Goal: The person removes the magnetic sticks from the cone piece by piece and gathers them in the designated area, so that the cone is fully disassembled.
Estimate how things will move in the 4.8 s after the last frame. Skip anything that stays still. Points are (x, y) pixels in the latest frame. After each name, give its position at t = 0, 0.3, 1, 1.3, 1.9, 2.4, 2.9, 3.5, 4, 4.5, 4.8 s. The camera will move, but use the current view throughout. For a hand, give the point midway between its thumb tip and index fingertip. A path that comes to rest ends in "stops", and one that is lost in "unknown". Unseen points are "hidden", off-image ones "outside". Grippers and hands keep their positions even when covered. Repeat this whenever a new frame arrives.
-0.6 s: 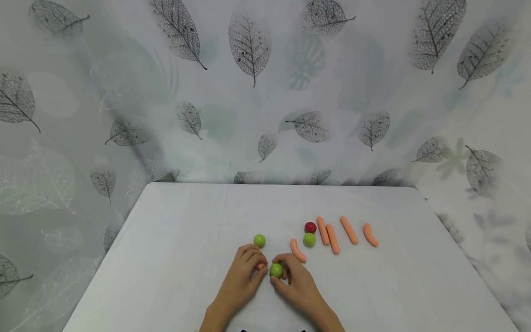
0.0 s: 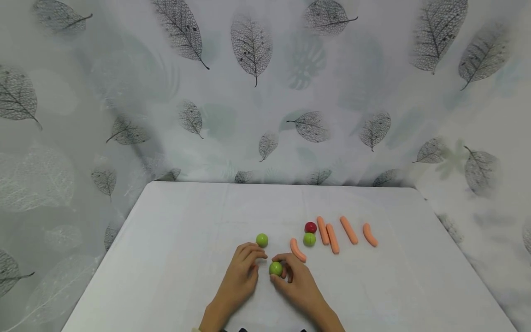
green magnetic ball: (275, 268) (277, 260) (297, 228) (299, 220) (299, 221) (298, 223) stops
green magnetic ball: (262, 240) (262, 240) (262, 240) (262, 240) (262, 240) (262, 240) (262, 240) (262, 240) (259, 255) (263, 257) (266, 258)
right hand: (275, 269) (276, 261) (297, 229) (299, 221) (298, 220) (296, 222) (296, 224) (276, 232) (261, 253) (263, 259) (266, 259)

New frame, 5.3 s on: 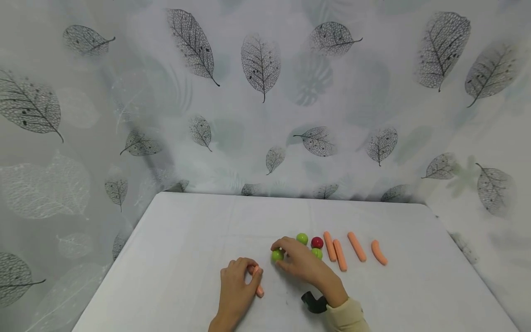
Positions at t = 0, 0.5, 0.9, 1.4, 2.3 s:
right hand: (277, 258) (277, 254) (278, 254) (279, 253) (297, 254)

